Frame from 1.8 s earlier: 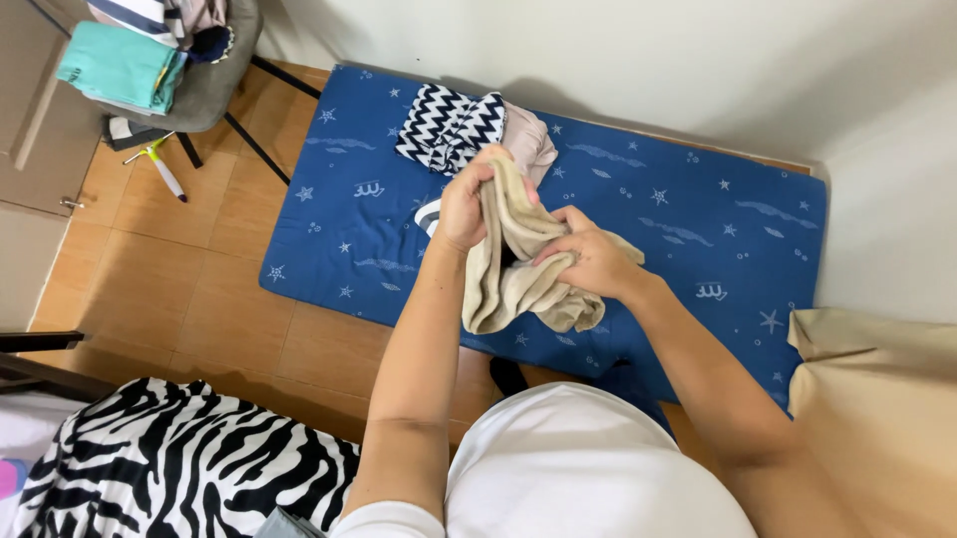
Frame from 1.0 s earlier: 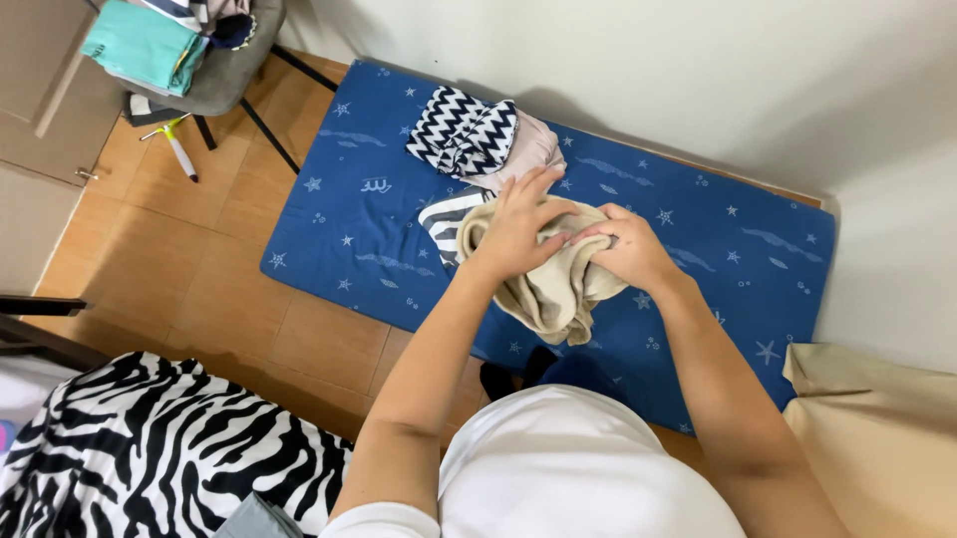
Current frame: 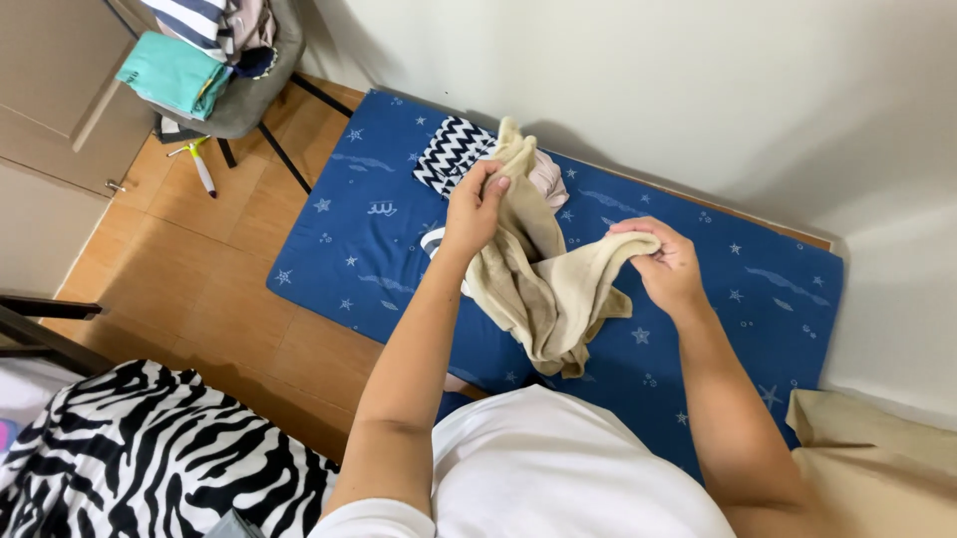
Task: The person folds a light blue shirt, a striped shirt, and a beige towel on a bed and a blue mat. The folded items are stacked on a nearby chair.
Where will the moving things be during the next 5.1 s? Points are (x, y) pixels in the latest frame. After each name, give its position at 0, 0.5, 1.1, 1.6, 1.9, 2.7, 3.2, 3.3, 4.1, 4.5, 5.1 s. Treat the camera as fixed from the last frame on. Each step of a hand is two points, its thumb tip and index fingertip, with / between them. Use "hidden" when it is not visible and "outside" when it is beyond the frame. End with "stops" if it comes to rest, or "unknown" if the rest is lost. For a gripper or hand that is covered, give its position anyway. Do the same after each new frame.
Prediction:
beige towel: (541, 276) (516, 225) (524, 210) (530, 214) (529, 217) (534, 190) (546, 174) (547, 174) (514, 107) (503, 140) (564, 140)
left hand: (505, 178)/(503, 171) (505, 152)/(514, 146) (521, 147)/(526, 153) (518, 146)/(525, 147) (519, 149)/(526, 139) (485, 136)/(482, 125) (524, 165)/(509, 142) (521, 168)/(511, 152) (506, 39)/outside (509, 52)/(496, 39) (525, 115)/(524, 91)
right hand: (622, 246)/(613, 229) (546, 180)/(540, 164) (553, 179)/(551, 162) (556, 177)/(577, 128) (557, 176)/(560, 154) (561, 140)/(574, 118) (575, 100)/(595, 84) (577, 100)/(600, 85) (676, 26)/(687, 5) (631, 97)/(637, 81) (708, 82)/(717, 63)

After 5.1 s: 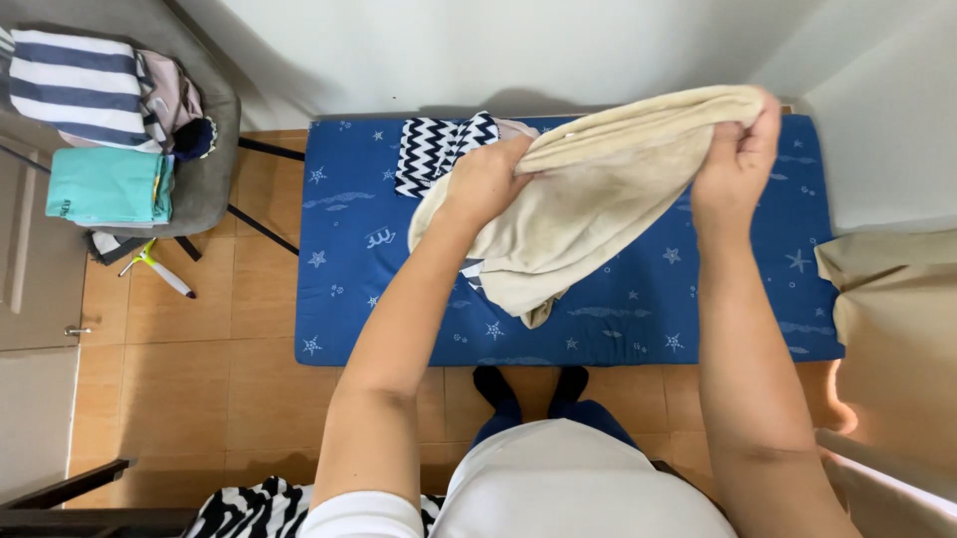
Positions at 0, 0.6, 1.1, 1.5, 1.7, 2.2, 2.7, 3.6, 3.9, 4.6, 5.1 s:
beige towel: (583, 194) (636, 213) (589, 225) (575, 207) (558, 225) (558, 289) (566, 275) (581, 216) (556, 193) (536, 202) (587, 217)
left hand: (534, 175)/(528, 151) (509, 177)/(503, 165) (533, 170)/(529, 147) (473, 146)/(461, 137) (445, 175)/(436, 162) (595, 263)/(594, 209) (559, 245)/(576, 218) (537, 124)/(526, 119) (509, 100)/(513, 89) (445, 104)/(444, 96) (448, 167)/(408, 135)
right hand: (725, 112)/(732, 92) (830, 193)/(845, 176) (674, 219)/(699, 194) (704, 185)/(711, 168) (654, 207)/(657, 186) (579, 251)/(575, 225) (570, 262)/(572, 233) (662, 189)/(670, 166) (586, 254)/(587, 253) (613, 243)/(588, 244) (702, 194)/(681, 184)

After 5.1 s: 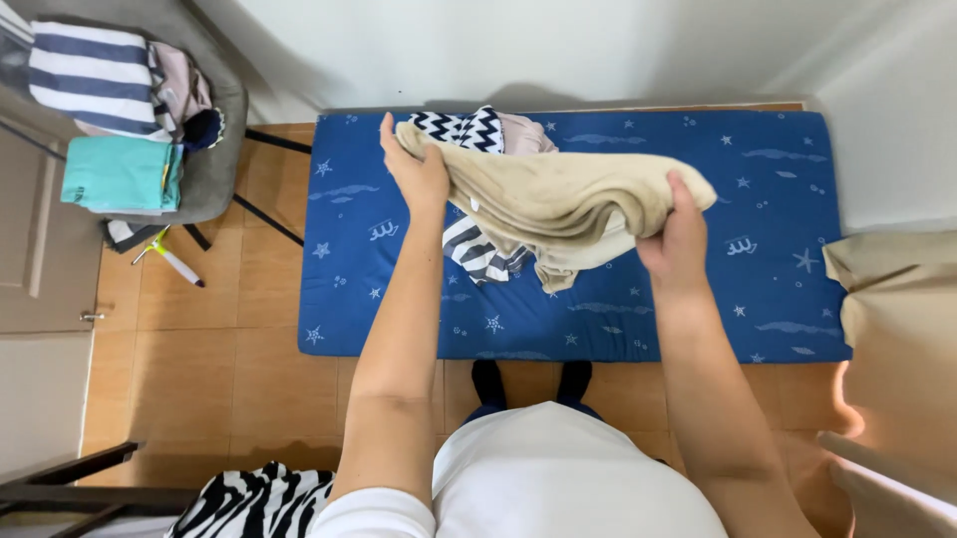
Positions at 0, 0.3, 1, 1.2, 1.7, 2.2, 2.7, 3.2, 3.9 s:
beige towel: (561, 197) (628, 186) (655, 223) (683, 221) (630, 204) (604, 203) (690, 231) (744, 254) (691, 215)
left hand: (427, 148)/(386, 115) (471, 126)/(486, 95) (661, 191)/(697, 154) (686, 184)/(726, 146) (640, 153)/(694, 104) (574, 134)/(620, 88) (596, 173)/(610, 130) (653, 214)/(647, 194) (583, 196)/(571, 193)
right hand: (675, 174)/(656, 164) (776, 157)/(753, 138) (716, 196)/(695, 191) (659, 236)/(699, 219) (646, 235)/(651, 220) (708, 239)/(710, 230) (848, 248)/(848, 232) (890, 266)/(888, 249) (789, 180)/(780, 172)

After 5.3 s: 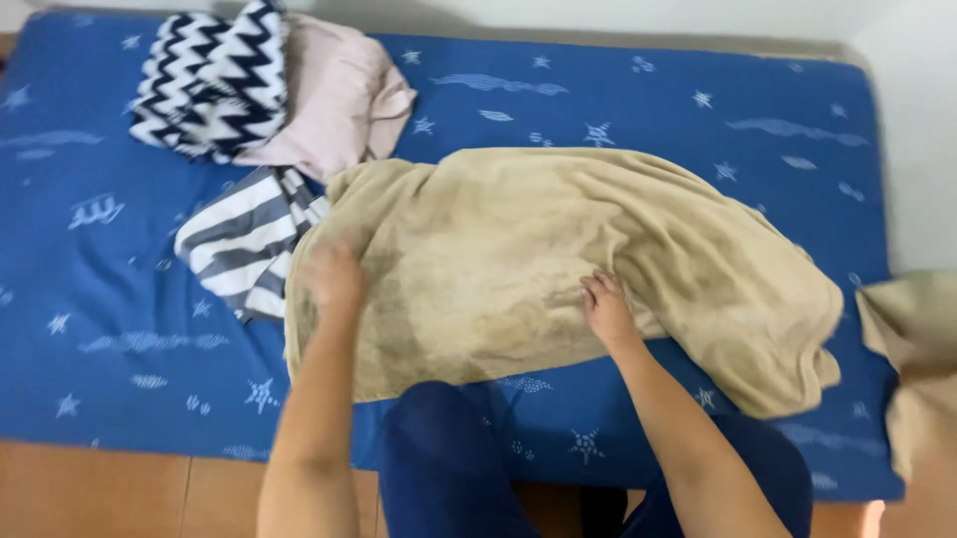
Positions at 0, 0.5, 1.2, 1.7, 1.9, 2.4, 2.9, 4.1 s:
beige towel: (546, 266) (526, 267) (536, 228) (570, 238) (579, 239) (547, 228) (573, 225) (553, 229)
left hand: (355, 263)/(345, 234) (607, 336)/(595, 284) (612, 299)/(599, 261) (743, 301)/(709, 257) (733, 284)/(716, 257) (680, 319)/(679, 273) (730, 290)/(711, 241) (683, 255)/(670, 243)
right hand: (584, 289)/(583, 277) (731, 306)/(744, 298) (770, 260)/(763, 274) (836, 195)/(847, 193) (882, 171)/(918, 158) (764, 254)/(753, 253) (841, 261)/(811, 255) (730, 252)/(715, 268)

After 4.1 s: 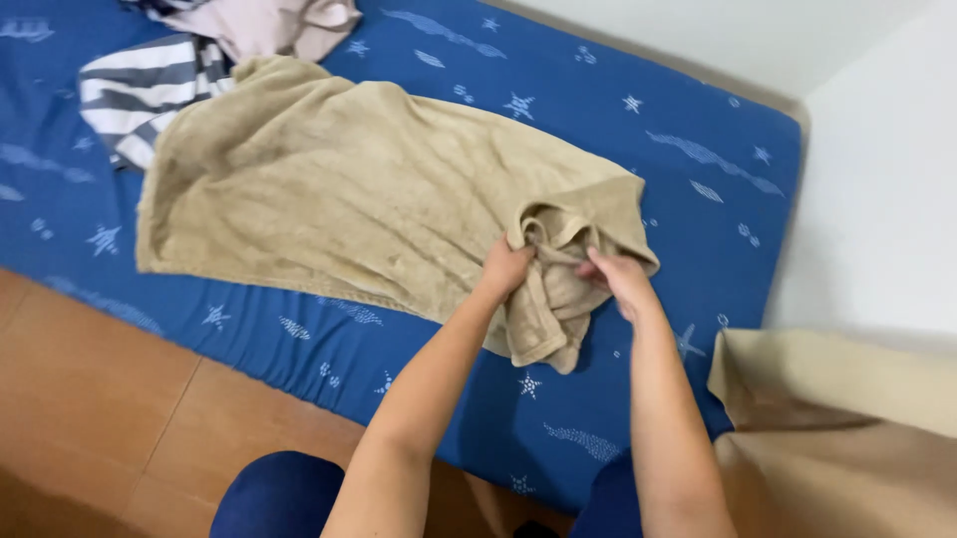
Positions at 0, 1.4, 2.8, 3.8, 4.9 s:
beige towel: (401, 202) (331, 154) (386, 111) (340, 70) (399, 151)
left hand: (533, 246)/(528, 233) (349, 177)/(344, 156) (402, 216)/(418, 196) (311, 125)/(312, 135) (390, 131)/(370, 96)
right hand: (590, 250)/(583, 268) (432, 96)/(444, 75) (532, 92)/(521, 94) (395, 78)/(395, 92) (410, 179)/(438, 164)

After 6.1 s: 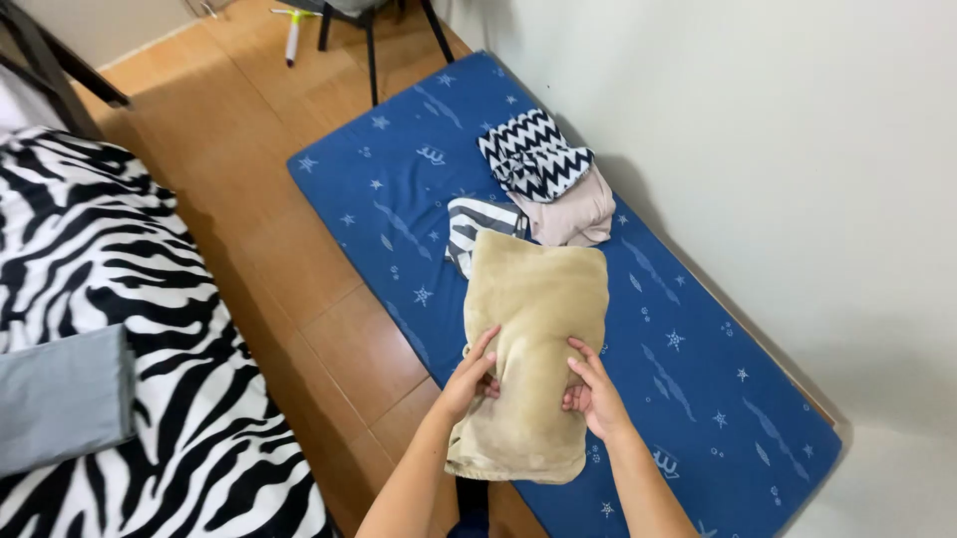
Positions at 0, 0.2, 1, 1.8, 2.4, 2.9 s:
beige towel: (531, 351) (482, 354) (130, 170) outside outside outside
left hand: (494, 354)/(497, 329) (441, 363)/(441, 333) (78, 201)/(76, 168) outside outside outside
right hand: (572, 360)/(568, 341) (532, 351)/(523, 330) (169, 163)/(183, 129) outside outside outside

